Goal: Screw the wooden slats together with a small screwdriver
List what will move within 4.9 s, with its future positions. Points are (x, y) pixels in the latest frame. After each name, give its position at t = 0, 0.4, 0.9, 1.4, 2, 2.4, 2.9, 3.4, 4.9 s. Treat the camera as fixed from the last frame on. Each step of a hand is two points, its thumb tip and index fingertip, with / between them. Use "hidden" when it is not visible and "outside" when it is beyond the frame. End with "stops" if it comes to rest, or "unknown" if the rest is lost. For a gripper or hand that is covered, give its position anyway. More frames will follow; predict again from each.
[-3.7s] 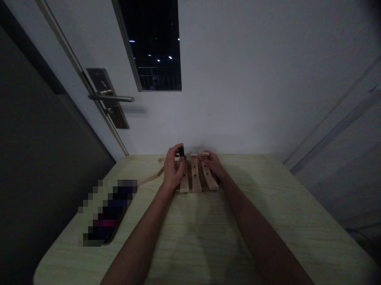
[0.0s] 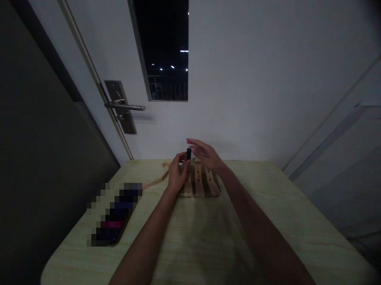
left hand: (191, 160)/(188, 154) (190, 164)/(187, 156) (188, 178)/(189, 158) stops
right hand: (193, 151)/(187, 141) (188, 155)/(183, 151) (183, 156)/(183, 152) (188, 155)/(182, 150) (184, 156)/(189, 155) (188, 156)/(183, 155) (183, 154)/(181, 155) (182, 157)/(182, 156) (183, 155)/(188, 154)

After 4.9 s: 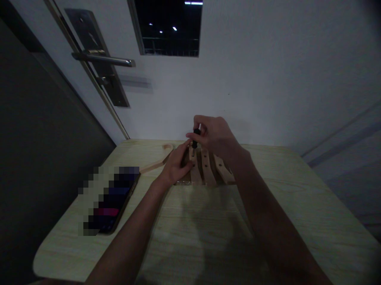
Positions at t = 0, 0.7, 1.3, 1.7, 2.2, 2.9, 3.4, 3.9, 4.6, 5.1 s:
right hand: (188, 136)/(194, 134) (197, 134)/(186, 132) (191, 135)/(189, 139) (194, 137)/(188, 137) (192, 137)/(189, 139) (194, 137)/(196, 139) (192, 140)/(188, 137) (186, 140)/(184, 133) (192, 137)/(189, 137) (193, 135)/(193, 138)

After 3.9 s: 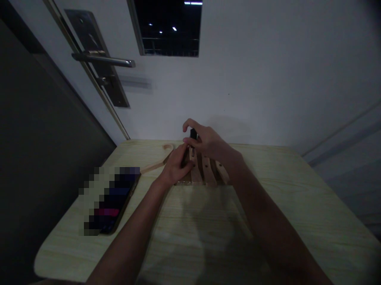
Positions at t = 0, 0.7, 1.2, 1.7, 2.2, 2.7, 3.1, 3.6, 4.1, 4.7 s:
right hand: (186, 140)/(185, 133) (192, 137)/(190, 138) (193, 135)/(193, 138) (192, 133)/(194, 139) (191, 136)/(194, 137) (191, 136)/(190, 140) (193, 135)/(193, 139) (196, 136)/(197, 133) (194, 133)/(199, 136) (189, 137)/(192, 139)

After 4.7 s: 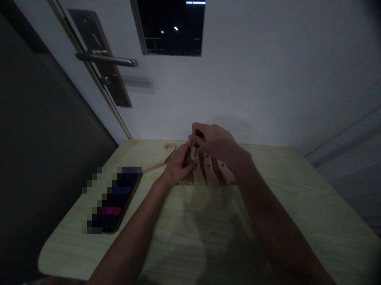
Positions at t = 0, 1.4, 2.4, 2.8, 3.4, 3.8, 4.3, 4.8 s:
right hand: (190, 137)/(194, 138) (194, 139)/(197, 139) (193, 135)/(191, 139) (195, 137)/(187, 129) (190, 136)/(187, 133) (193, 134)/(189, 128) (191, 135)/(187, 129) (195, 136)/(190, 127)

